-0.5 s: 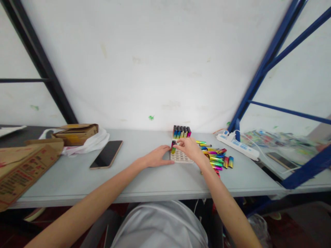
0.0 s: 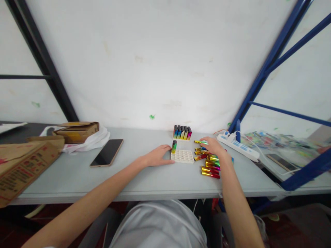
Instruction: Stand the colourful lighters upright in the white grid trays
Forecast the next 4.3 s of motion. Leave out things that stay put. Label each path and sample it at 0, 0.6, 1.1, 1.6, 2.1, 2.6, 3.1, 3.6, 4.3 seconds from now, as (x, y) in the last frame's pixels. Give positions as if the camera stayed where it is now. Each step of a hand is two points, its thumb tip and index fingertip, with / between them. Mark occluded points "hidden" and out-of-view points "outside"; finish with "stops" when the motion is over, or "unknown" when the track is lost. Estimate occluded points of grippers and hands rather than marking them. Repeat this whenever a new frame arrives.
green-gold lighter: hidden (198, 145) (201, 134) (195, 134) (199, 136) (191, 136) (179, 151) (174, 149) (173, 150)
right hand: (202, 144)/(199, 141) (199, 145)/(199, 144) (200, 131)/(201, 135) (191, 131)/(191, 139) (194, 134)/(196, 142) (185, 133)/(187, 141) (174, 146)/(182, 153) (171, 151)/(175, 153) (203, 152)/(201, 150)

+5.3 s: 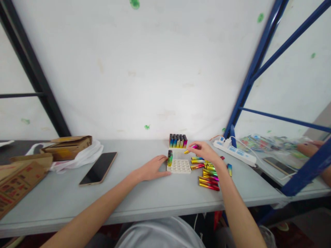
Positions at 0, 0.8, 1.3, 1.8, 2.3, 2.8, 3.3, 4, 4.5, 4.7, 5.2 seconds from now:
magenta-gold lighter: (191, 149) (182, 144) (187, 146) (183, 149) (180, 153) (171, 162) stops
silver-gold lighter: hidden hidden hidden hidden hidden hidden hidden hidden (196, 158) (196, 157) (192, 143)
right hand: (188, 147)/(190, 151) (175, 143)/(178, 148) (186, 140)/(188, 149) unknown

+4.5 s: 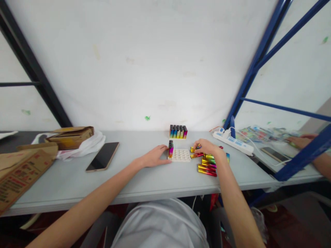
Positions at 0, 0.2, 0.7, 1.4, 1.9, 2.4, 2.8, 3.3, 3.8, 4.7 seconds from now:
silver-gold lighter: (195, 148) (195, 148) (191, 133) (182, 137) (183, 138) (184, 139) (186, 140) (171, 153) (170, 154) (168, 154)
blue-gold lighter: hidden hidden hidden hidden hidden hidden hidden (203, 146) (203, 146) (197, 137)
right hand: (197, 153)/(194, 151) (195, 152)/(193, 150) (187, 133)/(187, 135) (181, 129)/(184, 141) (181, 131)/(185, 141) unknown

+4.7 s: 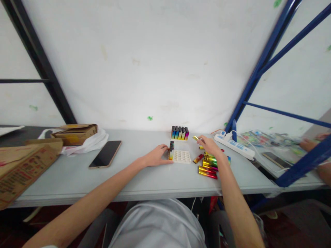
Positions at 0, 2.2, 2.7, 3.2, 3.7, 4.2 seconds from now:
blue-gold lighter: (198, 139) hidden (177, 146) (174, 146) (170, 142) (170, 142)
silver-gold lighter: hidden hidden hidden (203, 147) (201, 144) (194, 136)
white grid tray: (180, 157) (180, 157) (180, 157) (178, 157) (179, 156) (173, 148)
left hand: (174, 163)/(171, 152) (172, 163)/(170, 151) (171, 163)/(170, 152) (171, 163)/(170, 152) (171, 163)/(170, 152) (165, 157)/(163, 146)

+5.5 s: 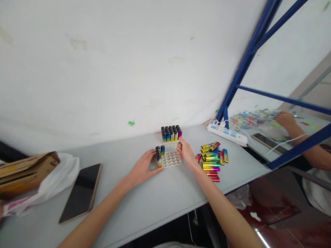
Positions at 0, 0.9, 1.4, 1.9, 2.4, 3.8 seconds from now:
silver-gold lighter: (179, 148) (177, 148) (167, 158) (164, 156) (161, 154) (161, 154)

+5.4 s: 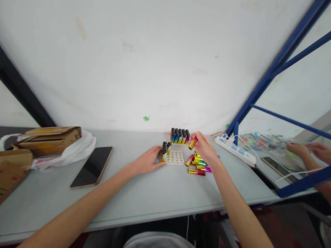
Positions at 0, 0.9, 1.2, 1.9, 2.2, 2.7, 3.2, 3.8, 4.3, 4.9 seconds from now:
red-gold lighter: (193, 143) (175, 147) (175, 150) (173, 148) (174, 148) (172, 151) (168, 151) stops
silver-gold lighter: hidden hidden hidden hidden hidden (201, 149) (201, 149) (201, 149) (200, 145) (185, 139)
right hand: (196, 133)/(193, 139) (175, 139)/(175, 152) (174, 141)/(175, 153) (174, 139)/(171, 152) (175, 139)/(169, 149) (170, 147)/(170, 146) (169, 150)/(168, 149) (201, 146)/(197, 145) (201, 147)/(200, 146) (185, 134)/(184, 139)

